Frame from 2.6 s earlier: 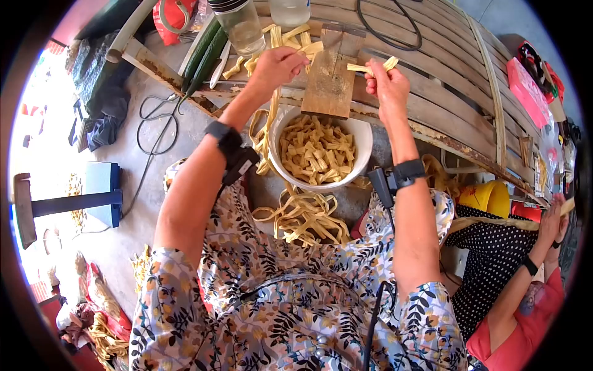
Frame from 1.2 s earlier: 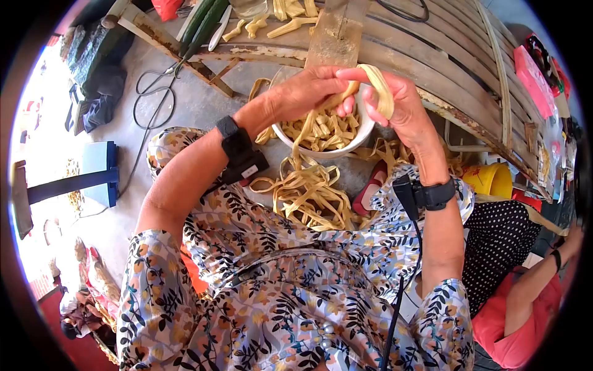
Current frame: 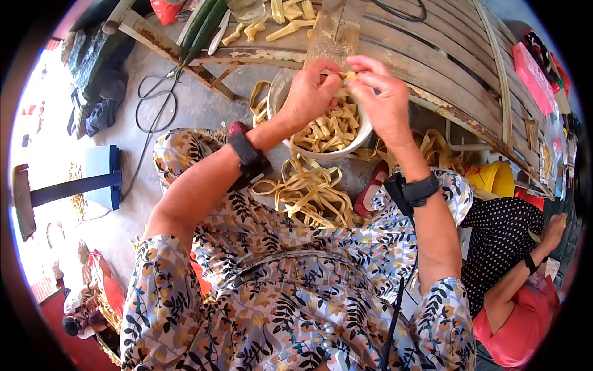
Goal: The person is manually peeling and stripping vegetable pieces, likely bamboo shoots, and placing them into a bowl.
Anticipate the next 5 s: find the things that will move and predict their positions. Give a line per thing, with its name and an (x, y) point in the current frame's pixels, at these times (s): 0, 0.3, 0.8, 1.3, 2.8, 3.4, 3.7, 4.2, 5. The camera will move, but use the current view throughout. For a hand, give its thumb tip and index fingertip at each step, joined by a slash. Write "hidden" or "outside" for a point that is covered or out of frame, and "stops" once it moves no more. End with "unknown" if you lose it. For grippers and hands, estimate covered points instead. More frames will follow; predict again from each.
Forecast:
long pale yellow strip: (339, 79) (358, 81) (349, 85) (335, 57) (283, 90) (284, 117) (340, 85) (341, 107) (352, 85)
left hand: (342, 78)/(342, 74) (350, 81)/(352, 94) (338, 82)/(338, 98) (323, 57)/(324, 69) (319, 50)/(329, 57) (326, 86)/(332, 90) (329, 87)/(332, 82) (327, 94)/(322, 98) (341, 78)/(346, 82)
right hand: (354, 82)/(349, 80) (392, 62)/(385, 60) (361, 80)/(356, 81) (368, 53)/(365, 51) (359, 75)/(359, 71) (367, 78)/(362, 71) (376, 65)/(368, 65) (337, 125)/(323, 132) (346, 85)/(355, 75)

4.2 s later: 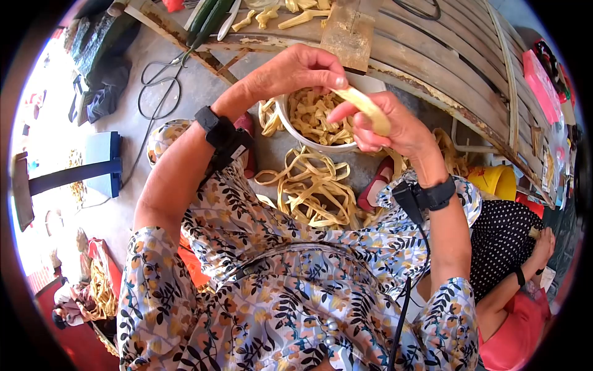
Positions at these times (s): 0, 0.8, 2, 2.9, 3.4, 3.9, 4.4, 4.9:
long pale yellow strip: (357, 97) (367, 77) (375, 73) (299, 107) (316, 101) (344, 22) outside (272, 63)
left hand: (342, 84)/(336, 87) (356, 69)/(361, 73) (355, 78)/(356, 95) (370, 68)/(367, 74) (360, 65)/(364, 76) (333, 28)/(333, 36) (331, 2)/(329, 10) (315, 9)/(320, 16)
right hand: (353, 116)/(336, 123) (361, 76)/(371, 67) (366, 75)/(362, 71) (373, 51)/(367, 54) (386, 40)/(377, 44) (390, 24)/(386, 24) (385, 7)/(380, 9) (407, 26)/(399, 32)

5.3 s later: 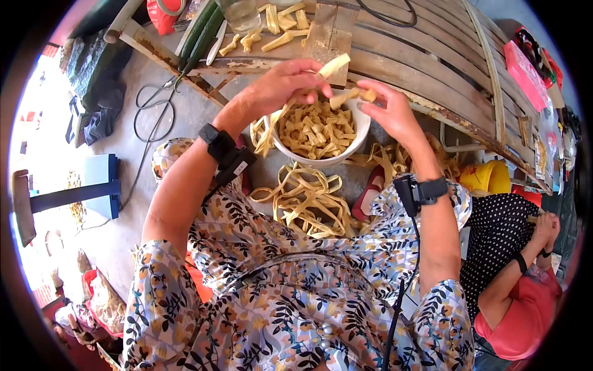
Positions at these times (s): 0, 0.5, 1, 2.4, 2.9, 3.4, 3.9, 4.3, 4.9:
long pale yellow strip: (278, 115) (275, 127) (270, 105) (312, 137) (341, 86) (311, 136) (291, 141) (282, 134) (290, 142)
left hand: (320, 76)/(328, 78) (327, 97)/(329, 97) (331, 114)/(335, 105) (336, 95)/(344, 104) (343, 90)/(331, 89) (337, 76)/(341, 87) (332, 93)/(335, 106) (334, 97)/(333, 105) (347, 98)/(340, 106)
right hand: (365, 97)/(362, 85) (356, 89)/(354, 86) (347, 107)/(344, 112) (332, 101)/(333, 78) (337, 94)/(337, 93) (369, 68)/(366, 63) (342, 89)/(339, 87) (352, 80)/(348, 88) (346, 81)/(348, 89)

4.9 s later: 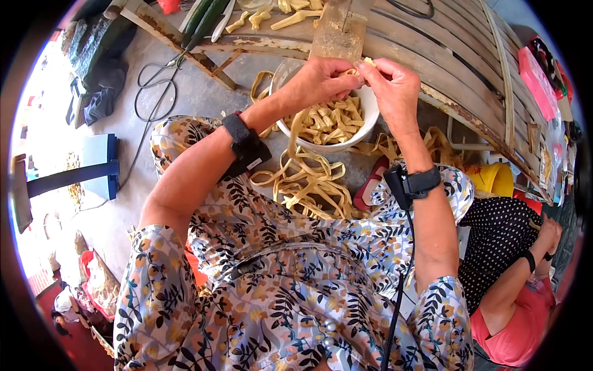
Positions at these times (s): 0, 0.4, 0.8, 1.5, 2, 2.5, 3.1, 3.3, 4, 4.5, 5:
long pale yellow strip: (296, 125) (318, 124) (296, 118) (332, 46) (323, 10) (327, 4) (265, 67) (270, 74) (269, 74) (329, 83) (351, 76)
short knotted yellow piece: hidden hidden hidden hidden hidden hidden (383, 32) (371, 54) hidden hidden hidden
left hand: (361, 83)/(352, 90) (359, 83)/(361, 94) (347, 78)/(350, 93) (325, 53)/(326, 49) (310, 12)/(311, 22) (315, 4)/(312, 14) (298, 16)/(299, 22) (307, 26)/(316, 38) (335, 86)/(349, 78) (335, 74)/(339, 86) (346, 74)/(352, 81)
right hand: (361, 65)/(362, 74) (375, 55)/(370, 60) (363, 72)/(358, 68) (393, 40)/(387, 41) (378, 12)/(374, 15) (377, 8)/(375, 12) (379, 28)/(375, 33) (373, 52)/(369, 54) (361, 75)/(354, 89) (353, 88)/(333, 83) (346, 79)/(351, 65)

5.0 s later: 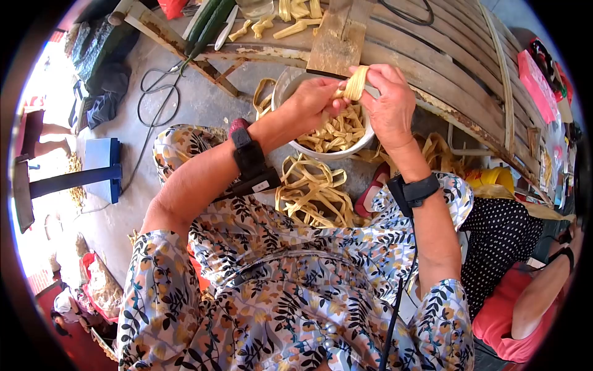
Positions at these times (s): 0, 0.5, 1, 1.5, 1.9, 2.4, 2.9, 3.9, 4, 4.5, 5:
long pale yellow strip: (352, 86) (341, 83) (363, 72) (354, 76) (351, 77) (340, 87) (340, 85) (344, 45) (345, 30) (346, 10) (321, 11)
left hand: (347, 84)/(353, 90) (348, 84)/(337, 75) (352, 72)/(356, 78) (353, 85)/(353, 84) (341, 85)/(340, 89) (337, 90)/(334, 103) (337, 86)/(334, 100) (330, 46)/(328, 59) (326, 30)/(325, 39) (330, 8)/(329, 11) (317, 7)/(318, 10)
right hand: (348, 89)/(352, 75) (340, 89)/(342, 88) (377, 65)/(375, 65) (367, 69)/(363, 73) (348, 83)/(347, 74) (367, 71)/(365, 79) (385, 66)/(383, 83) (367, 39)/(365, 37) (370, 25)/(369, 24) (375, 13)/(374, 13) (379, 24)/(377, 26)

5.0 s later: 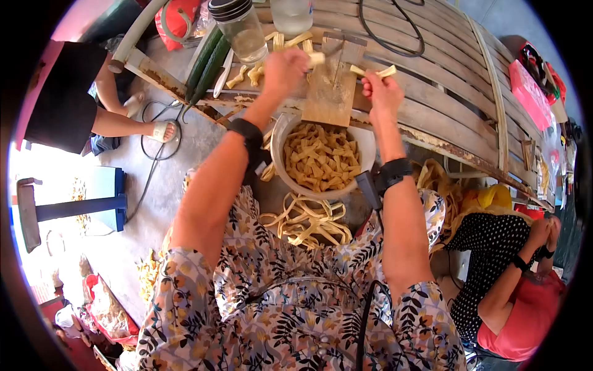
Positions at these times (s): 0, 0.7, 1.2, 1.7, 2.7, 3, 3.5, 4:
long pale yellow strip: hidden hidden hidden (296, 230) (329, 211) (365, 202) (281, 182) (274, 165)
left hand: (309, 56)/(310, 58) (285, 69)/(285, 77) unknown
right hand: (366, 68)/(365, 70) (362, 141)/(362, 148) unknown

